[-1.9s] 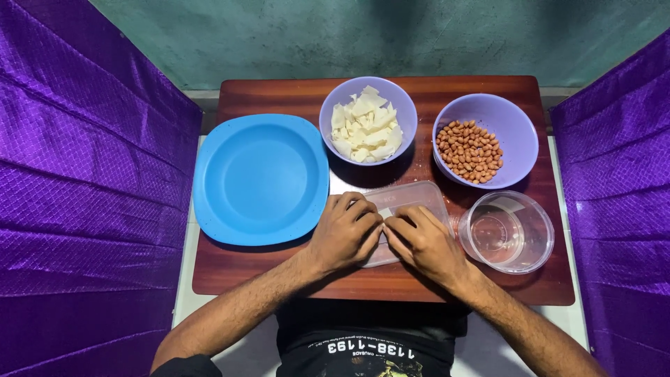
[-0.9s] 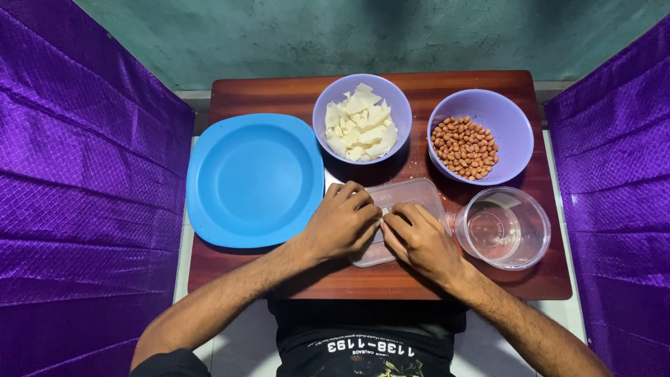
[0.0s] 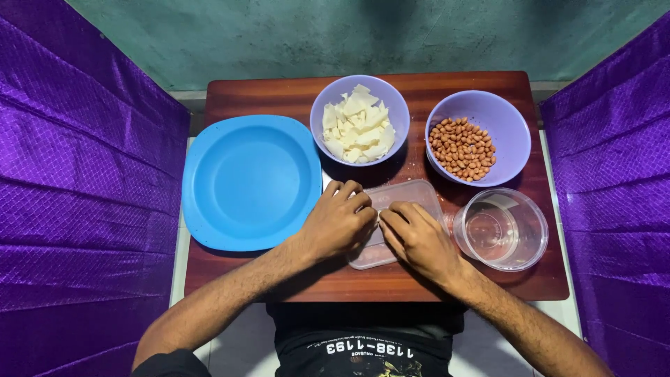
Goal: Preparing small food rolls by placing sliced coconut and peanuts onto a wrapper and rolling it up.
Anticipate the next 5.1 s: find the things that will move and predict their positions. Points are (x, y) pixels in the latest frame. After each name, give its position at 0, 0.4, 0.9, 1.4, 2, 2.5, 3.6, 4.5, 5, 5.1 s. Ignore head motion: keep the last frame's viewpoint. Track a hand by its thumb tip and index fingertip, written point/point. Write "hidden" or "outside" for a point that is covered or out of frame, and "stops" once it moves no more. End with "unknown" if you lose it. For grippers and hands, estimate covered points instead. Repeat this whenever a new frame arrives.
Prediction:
small white wrapper roll: (378, 216) (378, 216) (379, 213) (381, 231) (380, 232) (377, 236) (378, 240) stops
left hand: (375, 220)/(369, 217) (376, 219)/(371, 216) (379, 226)/(373, 222) (383, 251)/(386, 233) (381, 236)/(384, 231) (381, 244)/(380, 241) (381, 244)/(385, 242) (379, 254)/(378, 254) (380, 249)/(381, 250) (380, 248)/(382, 248)
right hand: (382, 223)/(382, 217) (380, 223)/(383, 217) (386, 218)/(390, 215) (387, 239)/(396, 230) (402, 249)/(410, 234) (437, 260)/(483, 222) (482, 266)/(506, 251) (392, 265)/(408, 260) (398, 245)/(393, 235) (397, 245)/(385, 233)

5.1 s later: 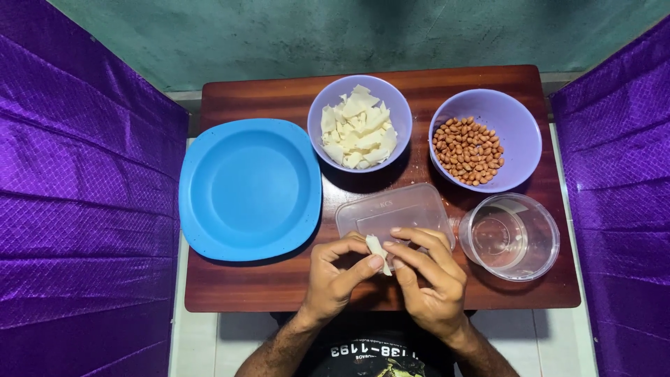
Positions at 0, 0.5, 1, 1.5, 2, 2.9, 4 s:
small white wrapper roll: (378, 254) (376, 246) (367, 248) (358, 253) (351, 253) (329, 242) (262, 238)
left hand: (382, 260)/(383, 258) (382, 254)/(376, 250) (375, 257)/(364, 243) (366, 263)/(359, 239) (354, 258)/(349, 245) (318, 254)/(314, 251) (250, 247)/(248, 247)
right hand: (399, 257)/(386, 244) (394, 259)/(385, 241) (370, 274)/(373, 246) (370, 261)/(364, 243) (357, 255)/(356, 242) (327, 252)/(325, 238) (266, 247)/(265, 240)

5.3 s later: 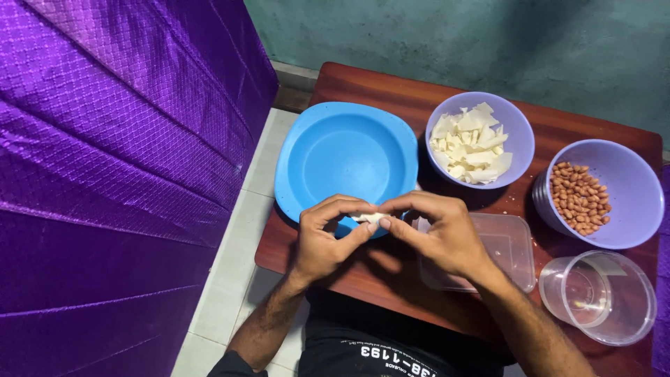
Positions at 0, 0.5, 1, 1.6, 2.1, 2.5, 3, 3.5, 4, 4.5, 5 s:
small white wrapper roll: (370, 219) (411, 233) (441, 235) (458, 248) (459, 253) (461, 248) (471, 256) (472, 264) (484, 274) (489, 271) (497, 289)
left hand: (377, 222)/(375, 209) (419, 242)/(412, 202) (442, 240)/(444, 217) (465, 257)/(468, 232) (470, 267)/(469, 246) (470, 255)/(468, 240) (472, 258)/(461, 222) (479, 263)/(473, 230) (490, 274)/(483, 238) (493, 272)/(485, 234) (502, 291)/(494, 249)
right hand: (382, 220)/(376, 209) (429, 242)/(428, 236) (462, 242)/(456, 240) (480, 253)/(472, 254) (472, 261)/(472, 252) (479, 257)/(477, 249) (525, 281)/(542, 258) (526, 330)/(581, 293) (526, 331)/(581, 295) (547, 326)/(587, 302) (556, 335)/(584, 335)

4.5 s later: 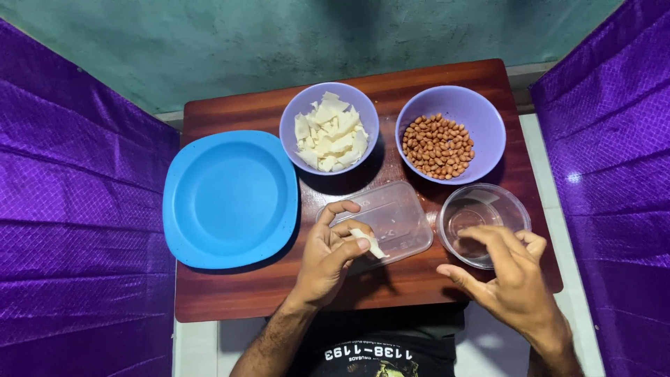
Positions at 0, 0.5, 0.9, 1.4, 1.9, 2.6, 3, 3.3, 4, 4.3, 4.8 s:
small white wrapper roll: (367, 243) (374, 258) (365, 261) (359, 256) (356, 248) (347, 240) (346, 241) (350, 241) (352, 245) (351, 245) (341, 240)
left hand: (367, 243)/(358, 209) (374, 259)/(365, 221) (367, 260)/(360, 222) (359, 258)/(349, 219) (359, 252)/(337, 215) (351, 249)/(330, 217) (348, 246)/(333, 218) (348, 246)/(336, 214) (350, 249)/(333, 218) (351, 250)/(332, 219) (346, 245)/(333, 220)
right hand: (440, 271)/(462, 236) (416, 284)/(428, 277) (385, 279)/(393, 275) (388, 251)/(380, 236) (376, 251)/(361, 242) (373, 256)/(358, 242) (367, 263)/(358, 247) (381, 255)/(384, 236) (356, 266)/(372, 245) (348, 263)/(354, 231) (350, 250)/(352, 237)

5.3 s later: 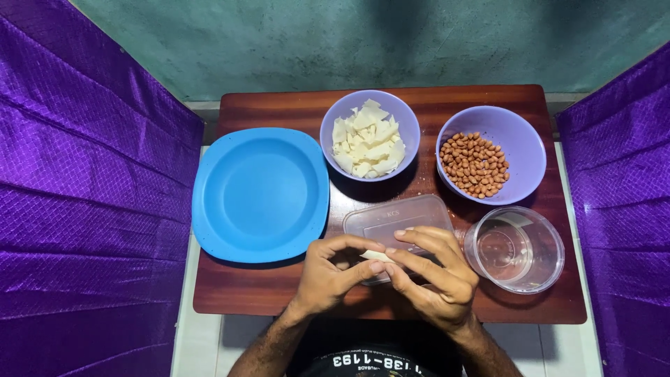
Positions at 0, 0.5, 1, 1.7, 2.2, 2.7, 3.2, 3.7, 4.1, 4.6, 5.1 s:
left hand: (381, 265)/(381, 249) (383, 265)/(382, 254) (383, 266)/(383, 253) (384, 263)/(382, 253) (384, 265)/(384, 253) (386, 262)/(390, 251) (390, 276)/(390, 254) (384, 262)/(384, 251) (388, 267)/(386, 243) (387, 270)/(381, 254) (370, 266)/(363, 252)
right hand: (387, 263)/(390, 250) (389, 266)/(394, 258) (386, 268)/(403, 251) (389, 268)/(393, 261) (390, 268)/(393, 261) (389, 266)/(405, 253) (393, 273)/(408, 238) (398, 269)/(404, 247) (394, 266)/(404, 255) (393, 270)/(402, 254) (381, 268)/(387, 240)

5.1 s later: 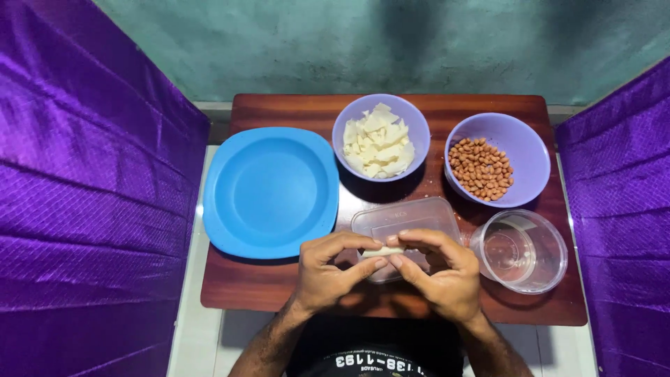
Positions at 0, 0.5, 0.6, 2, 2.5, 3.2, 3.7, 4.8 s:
small white wrapper roll: (383, 251) (327, 246) (310, 234) (251, 162) (252, 165) (227, 151) (222, 156) (228, 154)
left hand: (385, 260)/(379, 246) (320, 256)/(312, 245) (289, 250)/(281, 242) (249, 171)/(240, 163) (249, 173)/(244, 167) (235, 167)/(216, 136) (223, 160)/(218, 151) (223, 162)/(221, 158)
right hand: (394, 262)/(401, 236) (335, 245)/(334, 223) (313, 237)/(312, 217) (261, 163)/(251, 157) (261, 167)/(259, 163) (235, 157)/(234, 152) (221, 164)/(225, 157) (228, 169)/(231, 150)

